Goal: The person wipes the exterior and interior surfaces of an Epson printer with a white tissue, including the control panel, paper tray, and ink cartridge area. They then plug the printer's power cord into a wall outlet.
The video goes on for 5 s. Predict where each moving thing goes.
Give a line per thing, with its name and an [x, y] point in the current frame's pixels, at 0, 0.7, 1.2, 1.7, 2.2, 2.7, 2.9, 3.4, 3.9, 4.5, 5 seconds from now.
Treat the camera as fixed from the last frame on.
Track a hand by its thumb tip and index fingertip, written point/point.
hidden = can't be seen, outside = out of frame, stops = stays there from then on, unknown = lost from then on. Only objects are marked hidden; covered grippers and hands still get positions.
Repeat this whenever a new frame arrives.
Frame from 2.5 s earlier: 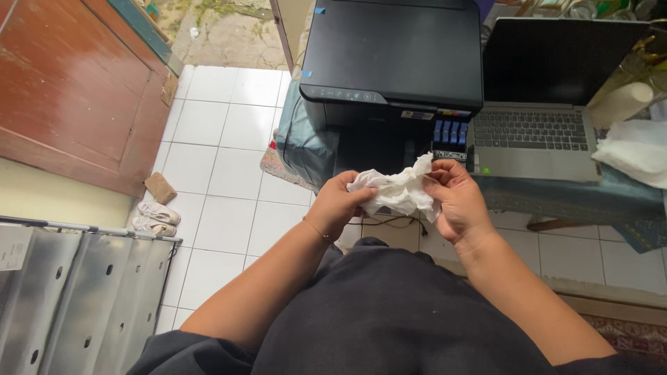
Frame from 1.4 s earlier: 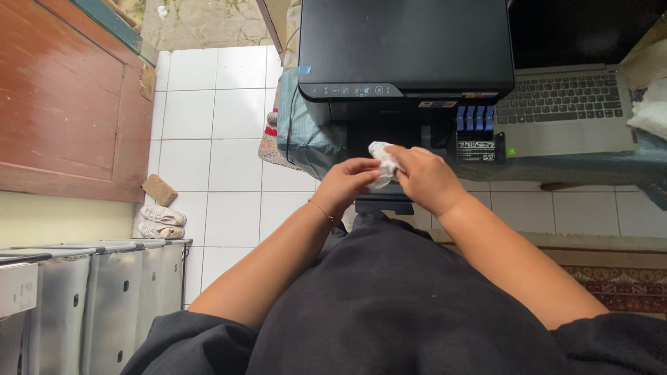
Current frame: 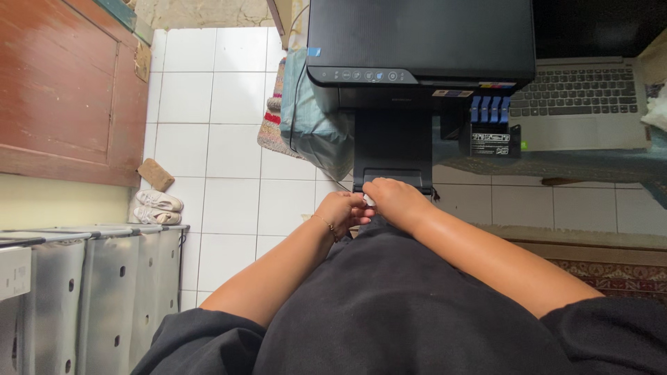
crumpled white tissue: [368, 200] [397, 195] [398, 193] [365, 177] [432, 170] [421, 186] [414, 155] [390, 139] [353, 134] [384, 132] [423, 144]
right hand: [376, 205]/[371, 193] [409, 203]/[404, 197] [405, 195]/[401, 191] [375, 183]/[366, 177] [438, 177]/[434, 172] [427, 188]/[420, 183] [421, 166]/[417, 158] [394, 152]/[392, 147] [367, 147]/[356, 128] [395, 146]/[384, 123] [425, 163]/[418, 145]

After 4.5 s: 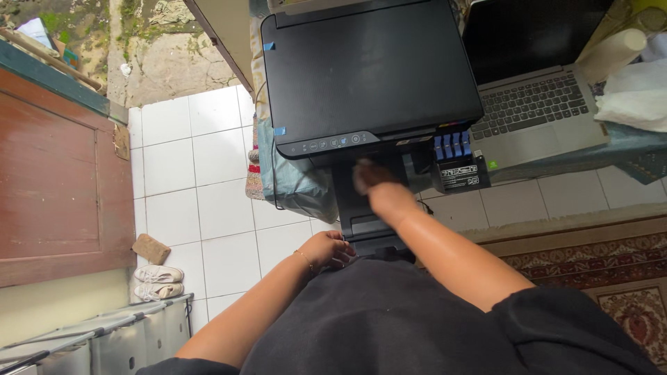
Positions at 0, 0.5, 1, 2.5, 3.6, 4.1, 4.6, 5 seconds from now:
crumpled white tissue: [362, 177] [400, 179] [353, 213] [505, 201] [464, 153] [453, 152] [450, 162] [450, 168]
left hand: [345, 244]/[351, 244] [346, 242]/[348, 244] [346, 242]/[351, 244] [341, 226]/[335, 216] [434, 189]/[422, 173] [432, 174]/[424, 169] [429, 173]/[434, 167] [431, 173]/[434, 168]
right hand: [375, 188]/[359, 169] [406, 196]/[396, 180] [368, 216]/[352, 209] [518, 195]/[503, 185] [471, 157]/[464, 154] [470, 158]/[455, 157] [467, 162]/[453, 166] [466, 173]/[456, 175]

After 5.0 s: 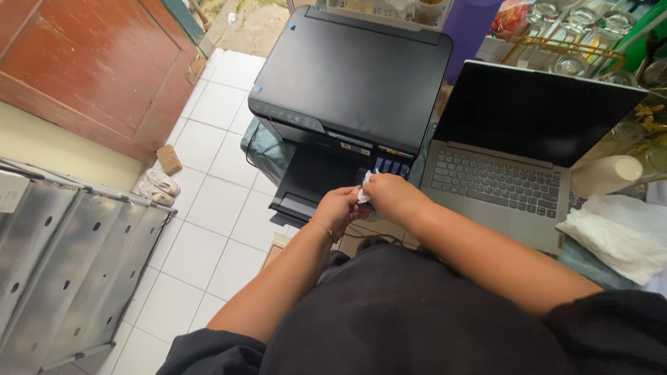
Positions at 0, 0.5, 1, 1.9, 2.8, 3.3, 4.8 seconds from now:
crumpled white tissue: [365, 190] [362, 199] [421, 160] [446, 192] [442, 183] [379, 168] [413, 216]
black ink tank cover: [368, 209] [373, 201] [379, 193] hidden hidden [386, 202] [386, 202]
blue ink tank cap: [387, 167] [387, 167] [387, 167] hidden hidden [377, 187] [377, 191]
blue ink tank cap: [395, 169] [395, 169] [395, 169] hidden hidden [384, 197] [385, 194]
blue ink tank cap: [403, 171] [403, 171] [403, 171] hidden [399, 192] [393, 197] [393, 197]
left hand: [359, 191]/[368, 190] [356, 190]/[366, 190] [356, 189]/[360, 181] [392, 182]/[401, 165] [393, 198]/[392, 196] [378, 211]/[380, 206] [372, 199]/[368, 199]
right hand: [374, 200]/[368, 199] [373, 204]/[371, 202] [432, 161]/[425, 155] [457, 180]/[448, 175] [446, 176]/[444, 168] [394, 177]/[386, 166] [408, 216]/[394, 205]

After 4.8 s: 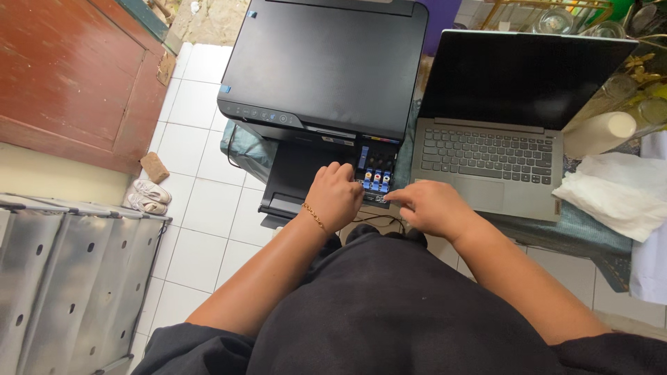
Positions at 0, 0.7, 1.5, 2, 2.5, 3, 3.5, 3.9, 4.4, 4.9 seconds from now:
crumpled white tissue: [406, 207] hidden hidden hidden [409, 198] [407, 200] [406, 202] [407, 160] [411, 156] [360, 176]
black ink tank cover: [376, 199] [376, 199] [376, 199] [376, 199] [376, 199] [376, 199] [369, 186] [370, 159] [378, 156] [378, 156]
blue ink tank cap: [367, 185] [372, 158] [370, 156] [370, 158] [370, 160] [370, 163] [370, 163] hidden hidden hidden
blue ink tank cap: [375, 187] [375, 187] [375, 187] [377, 167] [382, 166] [378, 165] [378, 165] hidden hidden hidden
blue ink tank cap: [385, 189] [391, 164] [387, 164] [389, 168] [390, 167] [386, 169] [388, 162] hidden hidden hidden
left hand: [362, 195]/[358, 195] [372, 190]/[369, 164] [370, 182]/[369, 157] [371, 197]/[372, 181] [371, 161]/[371, 161] [339, 198]/[350, 190] [351, 190]/[351, 180] [350, 176]/[353, 160] [335, 179]/[349, 157] [320, 169]/[333, 138]
right hand: [402, 208]/[386, 198] [406, 198]/[388, 169] [409, 187]/[387, 161] [416, 183]/[391, 155] [412, 185]/[389, 166] [408, 186]/[380, 159] [397, 202]/[388, 177] [385, 158]/[402, 152] [408, 149]/[415, 145] [363, 189]/[349, 180]

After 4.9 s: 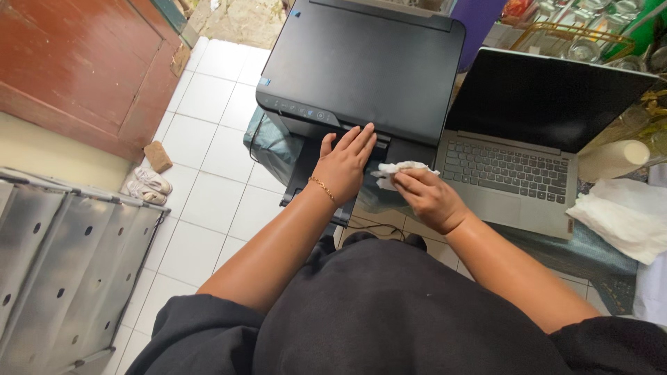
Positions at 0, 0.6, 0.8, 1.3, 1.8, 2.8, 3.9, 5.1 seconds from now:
crumpled white tissue: [399, 173] [417, 195] [468, 144] [444, 124] [446, 109] [448, 112] [338, 77] [297, 67]
black and grey printer cables: [252, 138] [252, 138] [252, 138] [252, 138] [252, 138] [252, 138] [252, 138] [276, 62]
left hand: [355, 165]/[371, 135] [361, 168]/[378, 134] [380, 166]/[394, 132] [424, 163]/[429, 127] [430, 169]/[430, 129] [404, 159]/[411, 123] [192, 179]/[192, 157] [282, 80]/[280, 44]
right hand: [401, 186]/[389, 176] [423, 209]/[412, 205] [461, 166]/[461, 154] [429, 150]/[427, 141] [434, 131]/[429, 120] [433, 137]/[429, 117] [329, 109]/[324, 83] [284, 90]/[284, 70]

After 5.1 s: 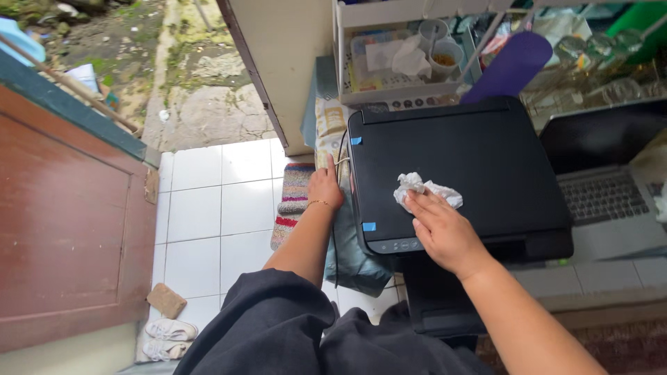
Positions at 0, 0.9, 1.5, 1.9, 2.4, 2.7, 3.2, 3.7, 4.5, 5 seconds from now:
crumpled white tissue: [422, 192] [432, 167] [451, 186] stops
black and grey printer cables: [337, 172] [277, 274] outside outside outside outside [337, 326] [355, 272] [411, 335] outside
left hand: [338, 184]/[327, 151] [269, 293]/[272, 296] [311, 346]/[328, 326] [259, 293]/[278, 275] outside outside [372, 324]/[378, 304] [384, 282]/[383, 262] [412, 315]/[427, 310] [332, 346]/[349, 324]
right hand: [416, 220]/[406, 198] [423, 191]/[417, 173] [392, 317]/[369, 300] outside outside [484, 274]/[482, 267] [475, 259]/[489, 230] [473, 264]/[481, 237] [429, 360]/[409, 322] outside

